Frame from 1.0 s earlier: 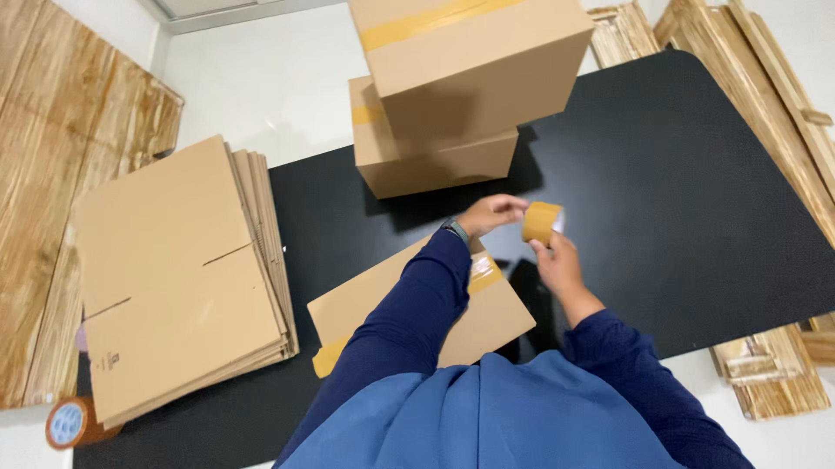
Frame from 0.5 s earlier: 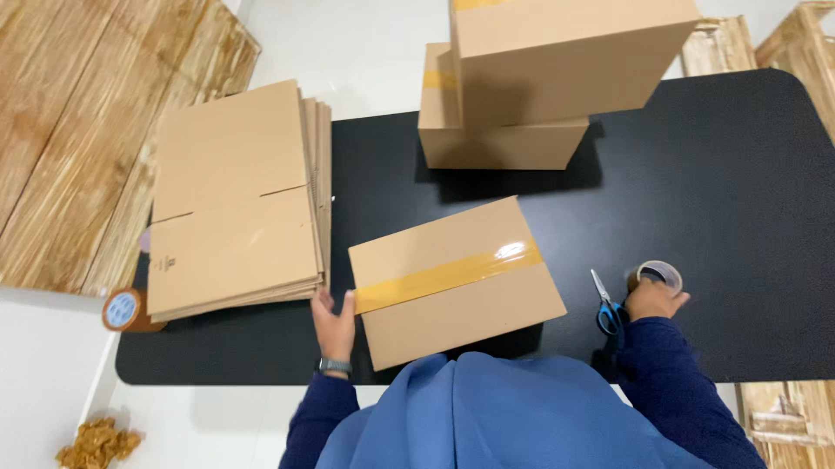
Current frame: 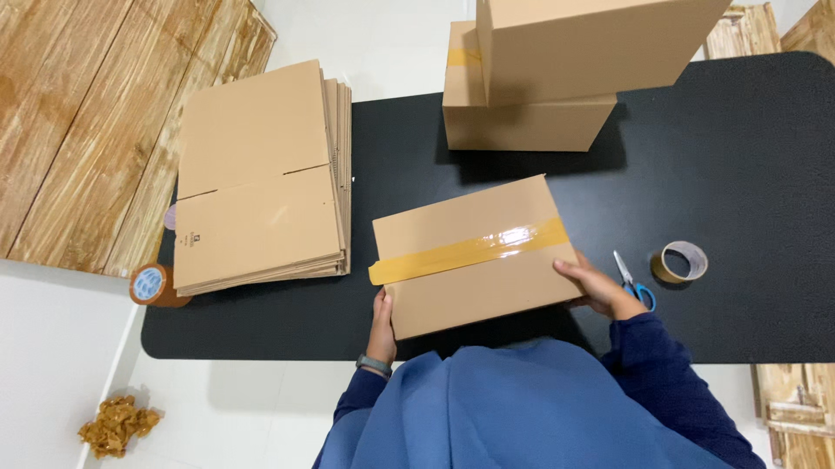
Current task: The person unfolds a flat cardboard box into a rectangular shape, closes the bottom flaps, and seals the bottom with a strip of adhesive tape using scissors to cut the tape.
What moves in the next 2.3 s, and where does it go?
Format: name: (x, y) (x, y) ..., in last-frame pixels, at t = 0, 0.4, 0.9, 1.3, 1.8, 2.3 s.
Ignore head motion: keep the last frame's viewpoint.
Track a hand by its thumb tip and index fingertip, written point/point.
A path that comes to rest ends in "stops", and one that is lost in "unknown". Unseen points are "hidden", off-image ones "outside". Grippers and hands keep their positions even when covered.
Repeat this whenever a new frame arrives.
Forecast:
taped cardboard box: (475, 255) (480, 256) (488, 251) (492, 248) (496, 251) (811, 170)
left hand: (389, 291)/(388, 284) (384, 262)/(386, 266) (387, 254)/(412, 261) (394, 252)/(383, 248) (416, 289)/(398, 261) (689, 212)/(648, 163)
right hand: (551, 256)/(565, 247) (552, 261)/(568, 248) (558, 265)/(573, 248) (563, 264)/(577, 250) (583, 282)/(590, 258) outside

